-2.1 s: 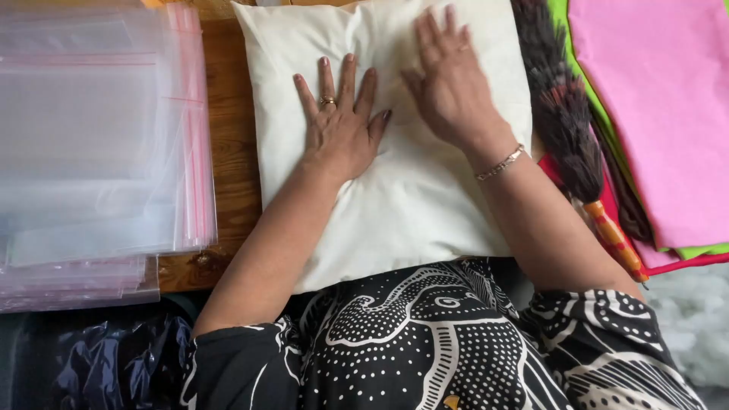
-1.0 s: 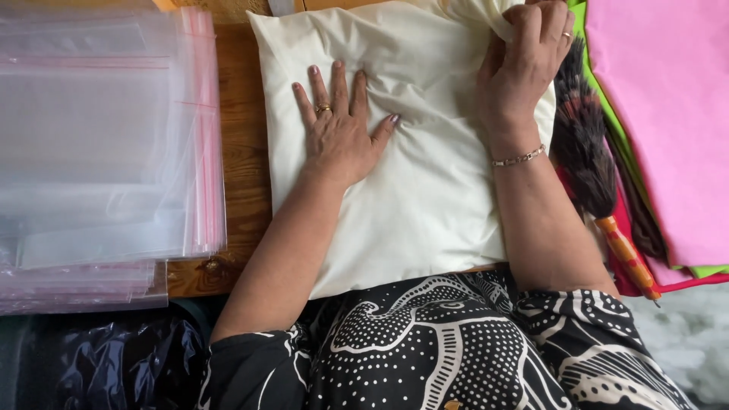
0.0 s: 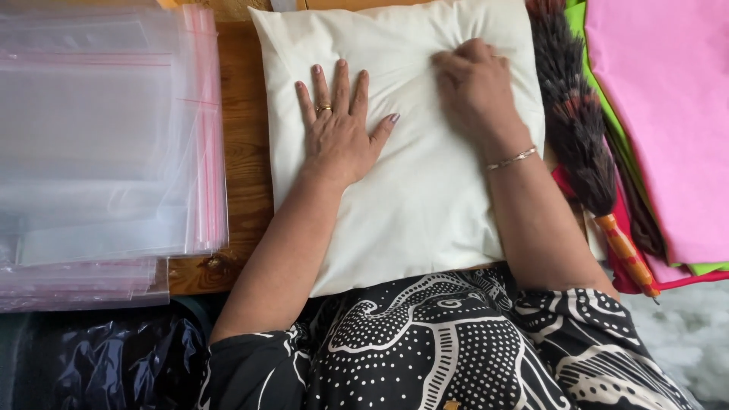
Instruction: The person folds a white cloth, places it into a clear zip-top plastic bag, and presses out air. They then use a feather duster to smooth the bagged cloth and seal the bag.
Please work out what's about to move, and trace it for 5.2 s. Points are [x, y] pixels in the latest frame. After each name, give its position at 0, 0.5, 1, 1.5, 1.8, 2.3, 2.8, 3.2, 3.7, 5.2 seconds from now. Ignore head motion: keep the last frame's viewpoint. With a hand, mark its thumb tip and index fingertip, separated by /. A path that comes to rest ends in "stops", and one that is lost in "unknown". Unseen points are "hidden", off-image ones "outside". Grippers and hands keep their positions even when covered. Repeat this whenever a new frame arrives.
cream-white cloth cushion: [401, 139] [401, 139] [402, 139] [401, 141] [401, 139] [396, 142] [397, 150] [397, 150] [400, 146] [481, 127]
right hand: [441, 72]/[432, 59] [382, 175]/[391, 118] [495, 113]/[509, 96] [491, 114]/[503, 101] [489, 114]/[501, 98] [497, 114]/[515, 83] [469, 132]/[481, 96] [405, 216]/[414, 159] [492, 141]/[516, 98] [554, 132]/[592, 79]

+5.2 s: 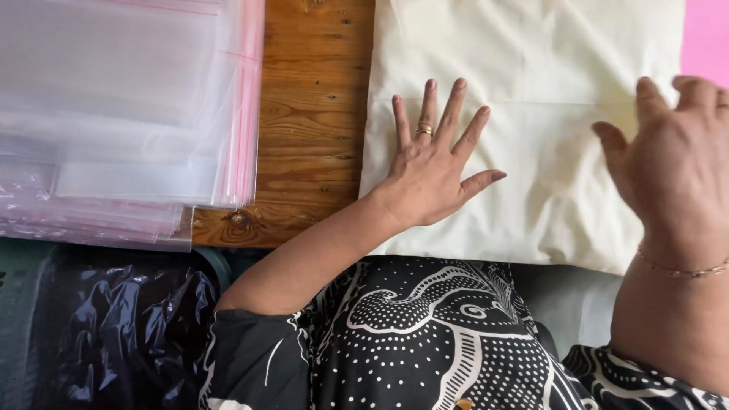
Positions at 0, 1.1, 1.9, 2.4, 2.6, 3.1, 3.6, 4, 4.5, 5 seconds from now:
cream-white cloth cushion: [524, 114] [504, 117] stops
clear zip-top plastic bag: hidden hidden hidden [73, 116] [100, 111] [117, 96] [168, 105] [198, 97] [291, 95] [364, 73]
clear zip-top plastic bag: [125, 85] [125, 85] [112, 111] [68, 109] [71, 102] [43, 85] [132, 72] [130, 77] [85, 66] outside
left hand: [501, 176]/[487, 106] [240, 112]/[188, 87] [191, 110]/[201, 107] [182, 80]/[181, 79] [242, 86]/[224, 84] [173, 68]/[188, 58] [288, 90]/[251, 87] [295, 104]/[234, 59] [224, 69]/[162, 25] [429, 75]/[399, 91]
right hand: [599, 128]/[649, 76] [410, 165]/[417, 131] [298, 118]/[316, 103] [178, 28]/[222, 50] [210, 55]/[196, 58] [267, 61]/[243, 75] [313, 142]/[279, 154] [348, 128]/[318, 147] [450, 100]/[418, 114] [519, 57]/[488, 12]

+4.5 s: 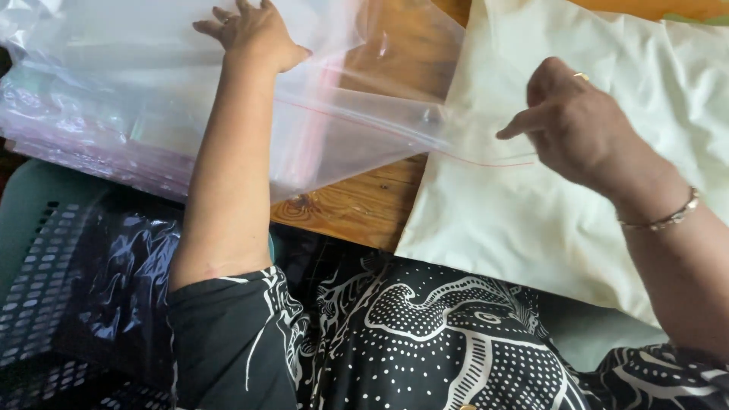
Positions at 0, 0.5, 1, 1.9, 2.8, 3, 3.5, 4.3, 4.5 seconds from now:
cream-white cloth cushion: [569, 146] [569, 146] [569, 146] [569, 146] [569, 146] [569, 146] [565, 158] [580, 201] [574, 206]
clear zip-top plastic bag: [376, 91] [453, 83] [445, 85] [484, 102] [488, 112] [485, 111] [481, 94] [435, 118] [447, 116]
clear zip-top plastic bag: [194, 28] outside stops
left hand: [310, 53]/[261, 0] [528, 98]/[483, 106] [493, 123]/[464, 84] [596, 152]/[542, 151] [572, 158]/[568, 86] [472, 96]/[494, 32] [453, 77]/[484, 28] [495, 157]/[514, 88] [516, 171]/[517, 85]
right hand: [534, 125]/[499, 132] [612, 95]/[592, 46] [580, 64]/[583, 68] [595, 146]/[597, 168] [638, 109]/[615, 110] [664, 100]/[630, 110] [607, 85]/[622, 18] [519, 266]/[581, 208] [517, 266]/[575, 204]

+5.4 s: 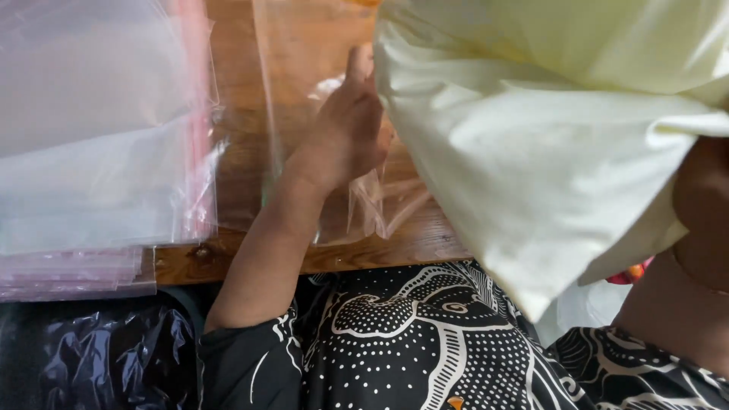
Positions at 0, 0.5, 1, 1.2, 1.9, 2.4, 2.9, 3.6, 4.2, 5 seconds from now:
cream-white cloth cushion: [518, 165] [541, 164] [542, 124] [506, 129] [485, 131] [461, 137] [445, 135] [399, 123] [404, 141] [437, 126]
clear zip-top plastic bag: [319, 131] [316, 123] [357, 121] [353, 127] [343, 117] [337, 112] [342, 112] [343, 122] [338, 123] [364, 119]
left hand: [371, 129]/[399, 74] [354, 125]/[353, 7] [421, 185]/[482, 116] [443, 164]/[490, 78] [463, 146]/[473, 76] [438, 122]/[432, 113] [453, 87]/[441, 36] [490, 65]/[446, 27] [467, 100]/[437, 50] [518, 39]/[449, 19]

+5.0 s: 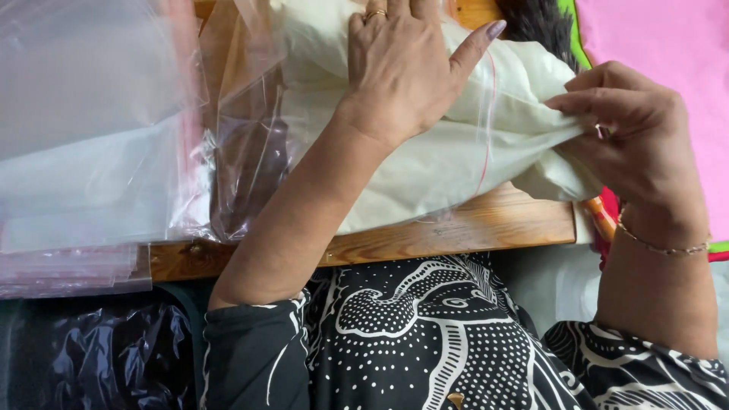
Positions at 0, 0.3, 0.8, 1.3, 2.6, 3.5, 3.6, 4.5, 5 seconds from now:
cream-white cloth cushion: [421, 120] [406, 130] [342, 90] [387, 98] [400, 99] [356, 90] [362, 100] [362, 88] [352, 103]
clear zip-top plastic bag: [347, 114] [348, 122] [370, 96] [416, 110] [431, 104] [395, 94] [391, 104] [387, 95] [377, 109]
left hand: [497, 28]/[430, 10] [439, 46]/[456, 49] [576, 67]/[551, 77] [514, 80]/[468, 2] [452, 78]/[421, 4] [418, 65]/outside [415, 73]/[382, 10] [441, 120]/[413, 47] [445, 126]/[423, 52]
right hand: [542, 128]/[545, 109] [528, 142]/[518, 129] [456, 142]/[457, 132] [496, 114]/[497, 104] [538, 102]/[542, 79] [464, 164]/[455, 140] [436, 222]/[445, 209] [469, 161]/[456, 142] [472, 186]/[448, 172]

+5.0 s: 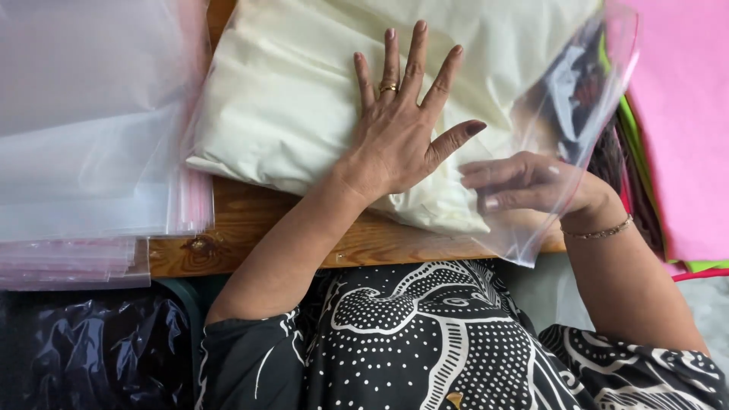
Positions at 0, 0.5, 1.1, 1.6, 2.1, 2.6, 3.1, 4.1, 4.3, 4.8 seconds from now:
cream-white cloth cushion: [376, 97] [385, 106] [375, 137] [356, 141] [364, 136] [361, 132] [364, 129] [354, 122] [346, 115] [349, 119]
clear zip-top plastic bag: [404, 105] [418, 112] [409, 140] [393, 145] [391, 139] [388, 134] [391, 130] [378, 127] [359, 119] [366, 120]
left hand: [478, 128]/[458, 46] [472, 148]/[442, 66] [479, 146]/[451, 38] [486, 108]/[463, 5] [475, 132]/[483, 57] [467, 119]/[464, 48] [467, 101]/[456, 38] [476, 143]/[449, 62] [465, 128]/[441, 50] [476, 138]/[457, 52]
right hand: [495, 190]/[470, 174] [525, 106]/[523, 94] [551, 57]/[549, 56] [470, 86]/[479, 99] [492, 27]/[506, 57] [507, 52]/[505, 38] [511, 209]/[533, 219] [601, 177]/[475, 182] [474, 271]/[456, 182] [502, 250]/[503, 252]

